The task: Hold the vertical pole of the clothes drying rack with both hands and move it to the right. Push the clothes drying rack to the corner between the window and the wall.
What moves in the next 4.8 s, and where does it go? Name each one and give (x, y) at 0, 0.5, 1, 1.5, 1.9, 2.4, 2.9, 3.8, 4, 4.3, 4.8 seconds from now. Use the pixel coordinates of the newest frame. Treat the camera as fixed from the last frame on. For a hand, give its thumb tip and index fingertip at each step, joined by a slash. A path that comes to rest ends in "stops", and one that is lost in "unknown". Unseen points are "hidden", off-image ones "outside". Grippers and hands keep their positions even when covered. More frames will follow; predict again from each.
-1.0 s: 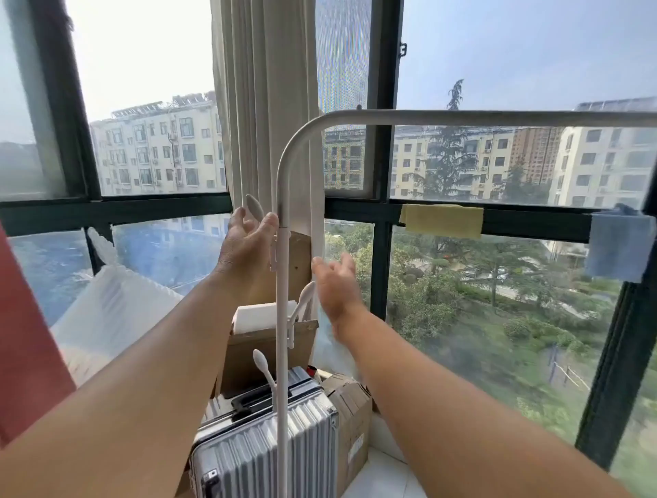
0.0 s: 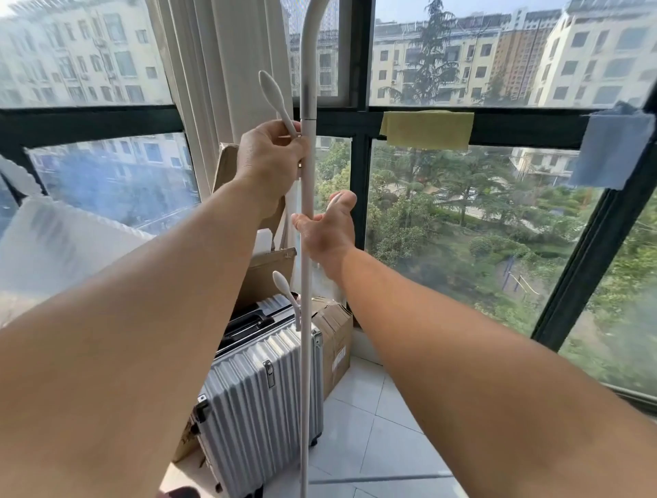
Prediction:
white metal clothes drying rack: (307, 246) (375, 218) (453, 208) (498, 201) (504, 189) (519, 194) (571, 191) outside outside outside outside
left hand: (306, 134)/(309, 124) (384, 127)/(384, 124) (466, 128)/(470, 128) (519, 132)/(524, 128) (530, 132)/(537, 129) (552, 130)/(557, 124) (606, 137)/(617, 123) outside outside outside outside
right hand: (296, 213)/(327, 201) (364, 199)/(394, 185) (440, 193)/(465, 183) (490, 188)/(506, 193) (502, 180)/(514, 187) (522, 178)/(525, 194) (574, 177)/(575, 192) outside outside outside outside

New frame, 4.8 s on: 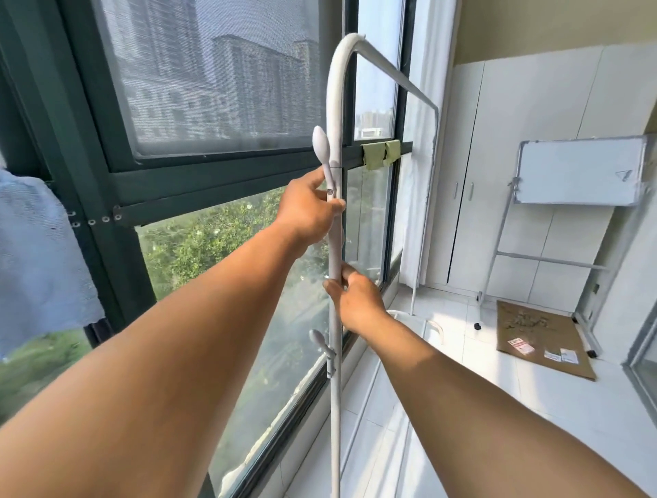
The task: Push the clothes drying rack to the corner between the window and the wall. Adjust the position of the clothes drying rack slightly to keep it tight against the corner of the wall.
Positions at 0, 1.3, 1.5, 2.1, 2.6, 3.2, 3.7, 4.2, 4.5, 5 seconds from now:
white metal clothes drying rack: (336, 265) (395, 214) (406, 207) (437, 197) (445, 192) (446, 192) (446, 195) (441, 200) (423, 200) (390, 201)
left hand: (343, 201)/(345, 180) (405, 174)/(394, 154) (417, 173)/(404, 153) (446, 167)/(435, 152) (453, 165)/(442, 150) (455, 164)/(447, 151) (457, 162)/(451, 176) (451, 170)/(443, 166) (432, 170)/(424, 160) (395, 168)/(389, 158)
right hand: (326, 276)/(324, 269) (391, 225)/(385, 224) (403, 220)/(399, 221) (435, 209)/(429, 203) (440, 202)/(436, 200) (440, 201)/(439, 203) (442, 207)/(438, 213) (437, 223)/(435, 219) (420, 220)/(417, 219) (387, 217)/(386, 216)

